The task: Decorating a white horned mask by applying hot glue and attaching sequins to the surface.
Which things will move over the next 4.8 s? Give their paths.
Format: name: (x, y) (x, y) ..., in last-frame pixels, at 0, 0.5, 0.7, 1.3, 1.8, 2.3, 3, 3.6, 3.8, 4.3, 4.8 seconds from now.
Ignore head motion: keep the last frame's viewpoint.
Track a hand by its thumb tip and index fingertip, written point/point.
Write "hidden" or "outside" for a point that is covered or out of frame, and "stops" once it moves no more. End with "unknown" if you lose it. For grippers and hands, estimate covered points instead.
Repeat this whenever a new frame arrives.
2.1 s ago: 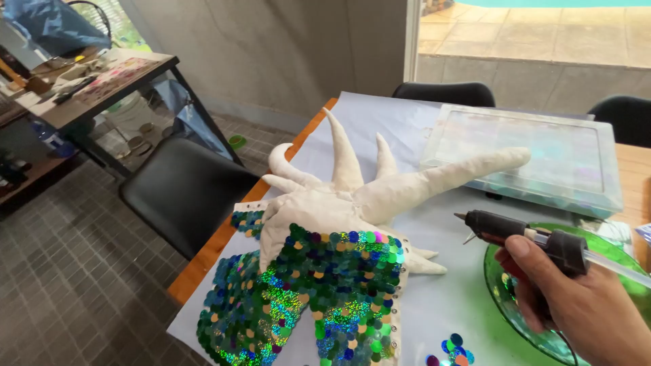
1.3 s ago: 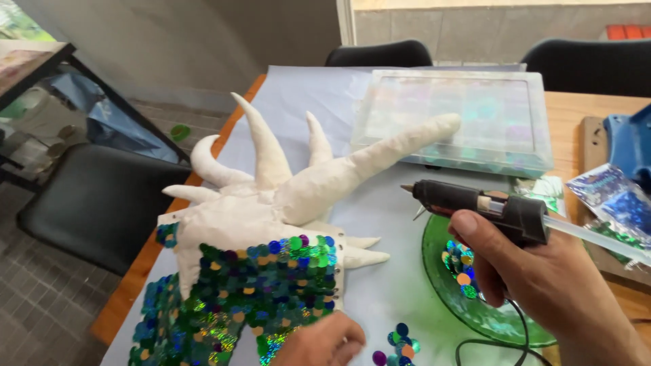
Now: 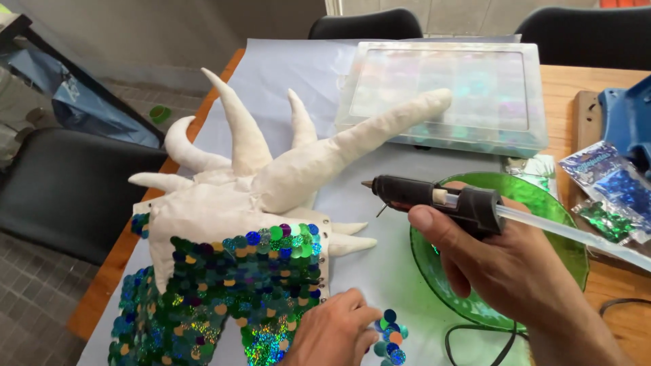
black hot glue gun: (439, 200) (437, 207) (432, 210) (417, 230) (222, 245) (181, 233) (174, 231) (172, 240) (182, 243) (196, 253) (223, 250)
left hand: (375, 331)/(379, 319) (407, 361)/(398, 337) (418, 365)/(402, 358) outside/(382, 354) (141, 286)/(157, 265) (148, 245)/(126, 250) (143, 238)/(121, 243) (153, 239)/(120, 250) (160, 235)/(129, 243) (160, 235)/(128, 241) (160, 236)/(125, 238)
right hand: (415, 213)/(424, 232) (413, 221)/(423, 237) (407, 227)/(424, 245) (392, 246)/(406, 267) (219, 257)/(278, 312) (167, 239)/(206, 276) (149, 229)/(209, 266) (164, 242)/(216, 280) (174, 246)/(227, 289) (190, 253)/(242, 333) (216, 249)/(267, 340)

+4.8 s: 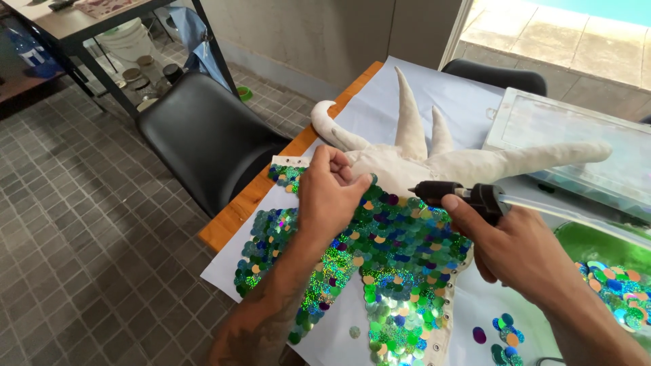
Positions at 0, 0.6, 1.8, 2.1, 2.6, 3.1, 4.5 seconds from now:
black hot glue gun: (461, 198) (481, 223) (507, 232) (554, 248) (600, 261) (603, 263) (426, 186)
left hand: (371, 178)/(347, 170) (374, 179)/(381, 143) (374, 181)/(381, 142) (409, 199)/(391, 181) (491, 346)/(494, 332) (504, 361)/(509, 341) (369, 216)/(366, 192)
right hand: (448, 197)/(487, 277) (469, 222)/(499, 297) (499, 234)/(497, 286) (545, 249)/(527, 291) (589, 263)/(572, 309) (593, 266)/(571, 306) (412, 188)/(437, 225)

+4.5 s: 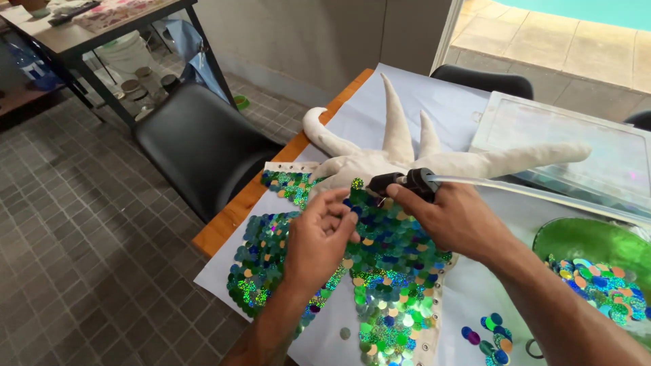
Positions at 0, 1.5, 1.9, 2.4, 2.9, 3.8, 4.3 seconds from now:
black hot glue gun: (405, 185) (455, 205) (482, 206) (481, 211) (482, 210) (493, 226) (493, 228)
teal-green round sequin: hidden (401, 234) (381, 211) (360, 188) (363, 184) stops
left hand: (352, 215)/(349, 192) (401, 242)/(387, 224) (356, 203)/(355, 197) (360, 191)/(354, 185) (362, 185)/(357, 183) (368, 193)/(368, 180) (361, 192)/(368, 182)
right hand: (391, 187)/(417, 222) (407, 231)/(418, 224) (435, 226)/(439, 226) (436, 229)/(436, 231) (439, 227)/(439, 226) (451, 242)/(451, 248) (451, 243)/(453, 246)

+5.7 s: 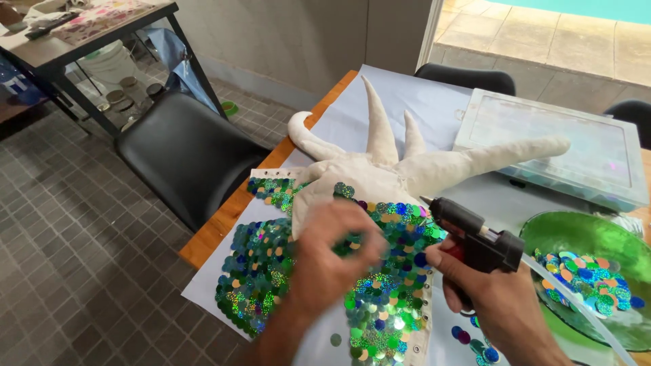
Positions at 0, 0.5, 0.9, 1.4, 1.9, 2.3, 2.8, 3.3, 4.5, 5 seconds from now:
black hot glue gun: (477, 233) (435, 228) (389, 200) (389, 194) (398, 196) (407, 203) (425, 206) (426, 215) (463, 229) (501, 234)
dark blue round sequin: hidden hidden hidden (345, 204) (355, 198) stops
left hand: (386, 239)/(382, 241) (370, 264)/(371, 267) (338, 232)/(343, 231) (342, 206)/(341, 205) (350, 200)/(348, 200) (349, 198)/(349, 197) (343, 205)/(342, 200) (349, 199)/(358, 186) (366, 230)/(356, 197) (365, 239)/(351, 205)
right hand: (430, 250)/(435, 257) (418, 240)/(411, 270) (380, 200)/(420, 250) (378, 197)/(418, 232) (386, 195)/(417, 247) (397, 203)/(435, 274) (416, 205)/(439, 278) (416, 214)/(425, 271) (460, 230)/(430, 252) (501, 237)/(467, 246)

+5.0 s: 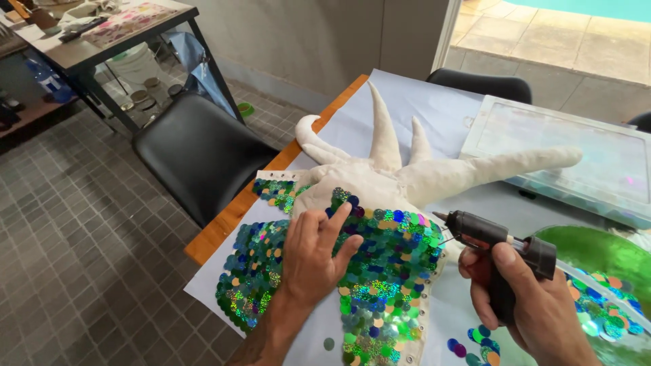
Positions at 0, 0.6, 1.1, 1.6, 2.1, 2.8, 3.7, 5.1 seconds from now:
black hot glue gun: (498, 242) (533, 248) (528, 254) (516, 254) (518, 251) (527, 252) (525, 248) (399, 199)
left hand: (360, 241)/(348, 206) (459, 364)/(464, 337) outside/(494, 361) (483, 363)/(493, 359) (467, 363)/(468, 359) (464, 336)/(461, 337) (462, 326)/(467, 325) (350, 212)/(329, 210)
right hand: (497, 245)/(465, 253) (540, 259)/(490, 244) (530, 263)/(488, 268) (518, 261)/(477, 276) (518, 256)/(481, 271) (525, 257)/(488, 274) (525, 253)/(481, 247) (385, 198)/(418, 242)

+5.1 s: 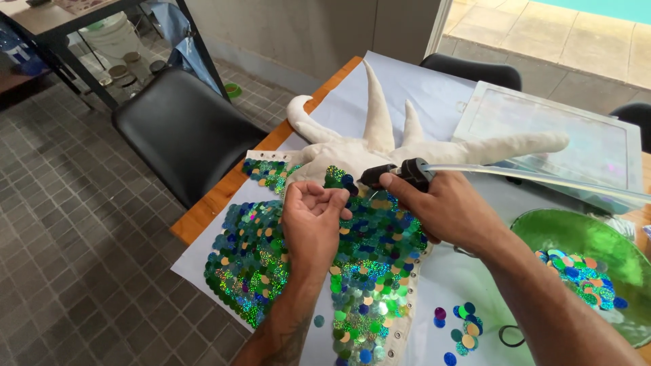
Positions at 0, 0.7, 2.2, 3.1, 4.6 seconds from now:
black hot glue gun: (397, 177) (398, 174) (446, 179) (537, 219) (411, 185)
blue round sequin: (439, 322) (439, 322) (439, 322) hidden (363, 199)
left hand: (346, 191)/(324, 188) (350, 187)/(324, 194) (341, 205)/(359, 180) (437, 323)/(453, 325) (354, 203)/(331, 201)
right hand: (383, 176)/(414, 221) (380, 174)/(411, 214) (450, 178)/(430, 209) (548, 220)/(502, 220) (394, 183)/(432, 238)

